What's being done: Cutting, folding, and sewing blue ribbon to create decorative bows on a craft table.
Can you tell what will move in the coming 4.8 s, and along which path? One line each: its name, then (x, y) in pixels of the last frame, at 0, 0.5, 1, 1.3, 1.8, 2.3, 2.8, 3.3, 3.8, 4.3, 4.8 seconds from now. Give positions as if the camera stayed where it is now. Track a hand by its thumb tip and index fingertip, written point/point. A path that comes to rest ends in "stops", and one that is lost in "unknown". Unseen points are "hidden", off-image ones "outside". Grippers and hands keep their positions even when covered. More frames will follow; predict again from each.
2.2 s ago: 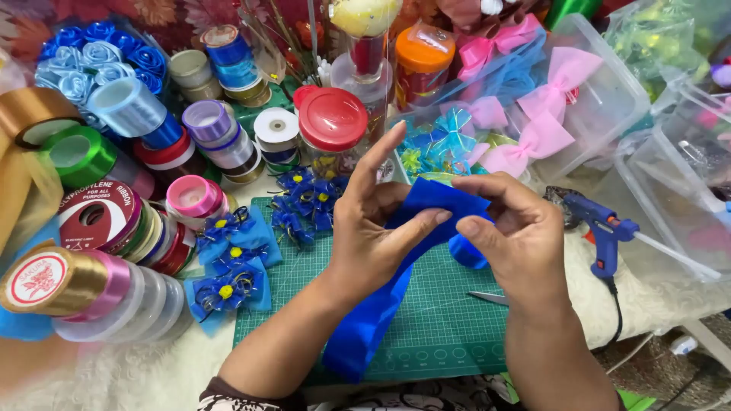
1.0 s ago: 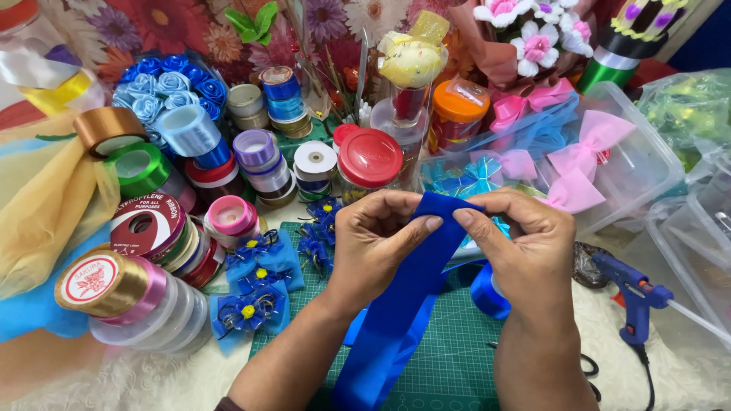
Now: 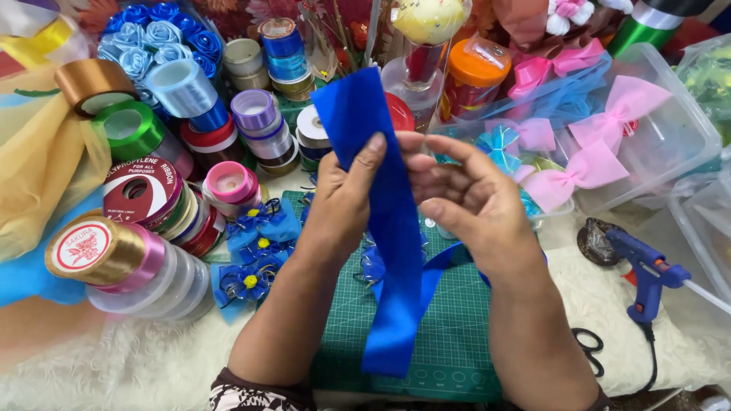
blue satin ribbon strips: (392, 223) (318, 177) (292, 176) (286, 177) (291, 173) (298, 174) (331, 165) (391, 263) (353, 256) (379, 277) (389, 283)
black-handled scissors: (580, 345) (580, 345) (580, 345) (580, 345) (580, 345) (580, 345) (580, 345) (580, 345) (580, 345) (560, 342) (563, 351)
left hand: (383, 138)/(419, 139) (229, 101)/(263, 85) (162, 103)/(182, 77) (144, 105)/(161, 79) (143, 105)/(154, 81) (145, 103)/(157, 80) (184, 95)/(208, 73) (339, 191)/(311, 142) (482, 306)/(443, 275) (452, 262)/(447, 267) (450, 265)/(430, 270)
right hand: (423, 207)/(429, 146) (395, 216)/(388, 194) (401, 222)/(393, 210) (416, 223)/(410, 210) (430, 218)/(424, 205) (435, 224)/(428, 208) (475, 222)/(469, 198) (492, 286)/(484, 237) (483, 295)/(472, 249) (568, 355)/(580, 335) (585, 380)/(593, 360)

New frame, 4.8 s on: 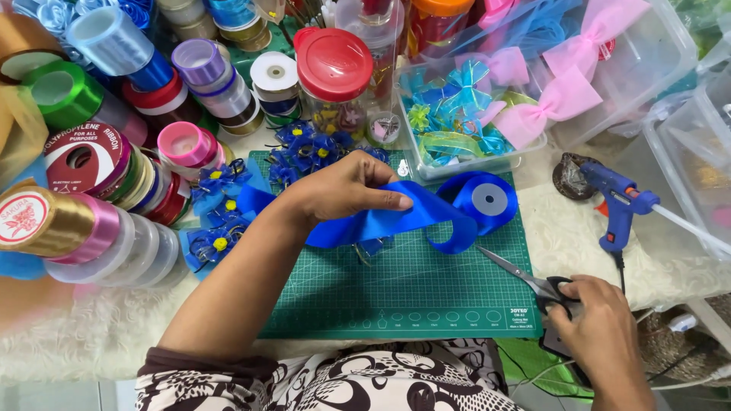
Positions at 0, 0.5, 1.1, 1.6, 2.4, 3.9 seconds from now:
blue satin ribbon strips: (348, 229) (351, 238) (355, 257) (356, 258) (353, 257) (340, 228)
black-handled scissors: (535, 284) (482, 317) (445, 278) (447, 278) (446, 279) (438, 305)
left hand: (409, 206)/(389, 213) (412, 211)/(408, 216) (426, 233)/(408, 242) (424, 231)/(396, 238) (422, 230)/(399, 237) (379, 178)/(373, 191)
right hand: (557, 310)/(565, 290) (488, 358)/(476, 334) (450, 321)/(437, 310) (449, 314)/(441, 313) (446, 322)/(442, 323) (464, 332)/(462, 304)

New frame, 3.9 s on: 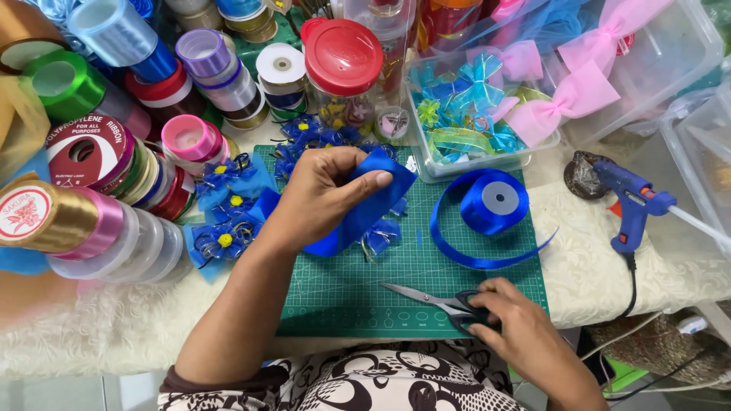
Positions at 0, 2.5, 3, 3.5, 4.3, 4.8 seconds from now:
blue satin ribbon strips: (348, 226) (337, 109) (418, 123) (401, 136) (440, 151) (441, 150)
left hand: (389, 175)/(383, 188) (328, 107)/(318, 106) (410, 91)/(414, 109) (393, 80)/(404, 83) (428, 98)/(437, 98) (427, 102)/(444, 94)
right hand: (470, 331)/(469, 303) (672, 141)/(646, 100) (460, 101)/(472, 126) (415, 120)/(418, 96) (457, 88)/(461, 91) (470, 74)/(479, 78)

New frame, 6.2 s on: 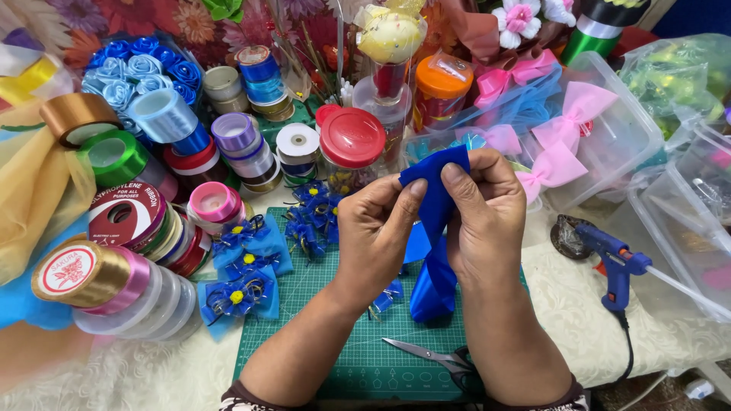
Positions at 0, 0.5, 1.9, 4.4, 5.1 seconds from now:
blue satin ribbon strips: (434, 223) (436, 216) (435, 219) (340, 192) (340, 266)
left hand: (418, 185)/(432, 186) (413, 184)/(431, 174) (416, 187)/(430, 176) (222, 82)/(216, 77) (216, 227)/(223, 223)
right hand: (446, 164)/(454, 165) (455, 160)/(466, 161) (449, 165)/(462, 164) (447, 281)/(447, 267) (470, 306)/(469, 297)

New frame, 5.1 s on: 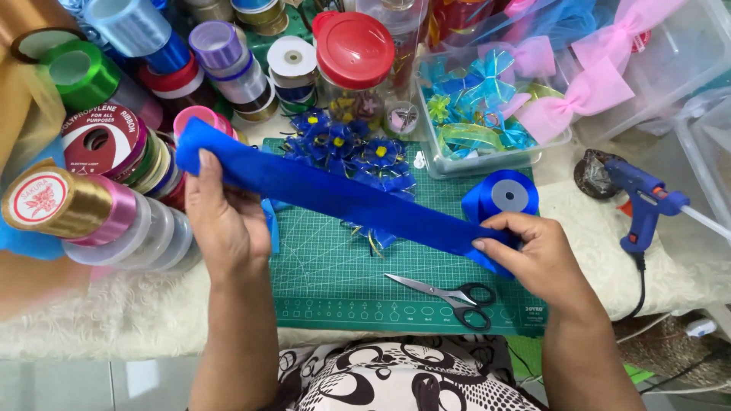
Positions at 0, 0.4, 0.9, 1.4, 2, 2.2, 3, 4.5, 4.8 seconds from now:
blue satin ribbon strips: (343, 199) (350, 238) (349, 244) (378, 244) (383, 273) (351, 267) (363, 261) (364, 270) (365, 270)
black-handled scissors: (448, 296) (448, 296) (448, 296) (448, 296) (448, 296) (448, 296) (450, 292) (455, 284) (456, 284)
left hand: (199, 151)/(208, 147) (235, 222)/(236, 206) (232, 224)/(234, 209) (251, 223)/(251, 215) (397, 302)/(380, 237) (465, 297)/(457, 245) (412, 221)/(397, 232) (416, 236)/(385, 247) (416, 237)/(384, 246)
right hand: (482, 244)/(482, 235) (473, 269)/(471, 261) (474, 271)/(474, 265) (511, 266)/(512, 253) (482, 281)/(474, 276) (476, 278)/(468, 271) (477, 316)/(481, 290) (466, 305)/(449, 319) (481, 295)/(452, 322)

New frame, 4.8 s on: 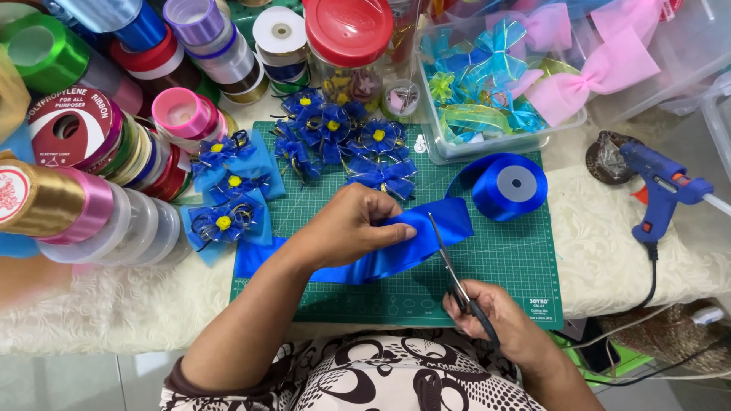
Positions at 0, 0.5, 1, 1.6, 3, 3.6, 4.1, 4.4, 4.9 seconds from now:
blue satin ribbon strips: (360, 267) (359, 266) (361, 268) (361, 269) (359, 275) (360, 277) (352, 267) (347, 202) (321, 146)
black-handled scissors: (458, 284) (457, 285) (459, 285) (456, 288) (457, 298) (457, 294) (480, 289) (521, 267) (523, 265)
left hand: (415, 231)/(381, 241) (411, 227)/(385, 241) (417, 233)/(376, 240) (416, 235)/(374, 241) (411, 256)/(389, 263) (413, 259)/(386, 262) (406, 239)/(378, 246) (328, 141)/(334, 143) (234, 78)/(243, 57)
right hand: (485, 292)/(453, 318) (458, 317)/(467, 321) (461, 317)/(457, 321) (452, 314)/(465, 322) (470, 330)/(465, 337) (471, 332)/(461, 333) (480, 321)/(492, 317) (554, 295)/(563, 280) (554, 287)/(566, 282)

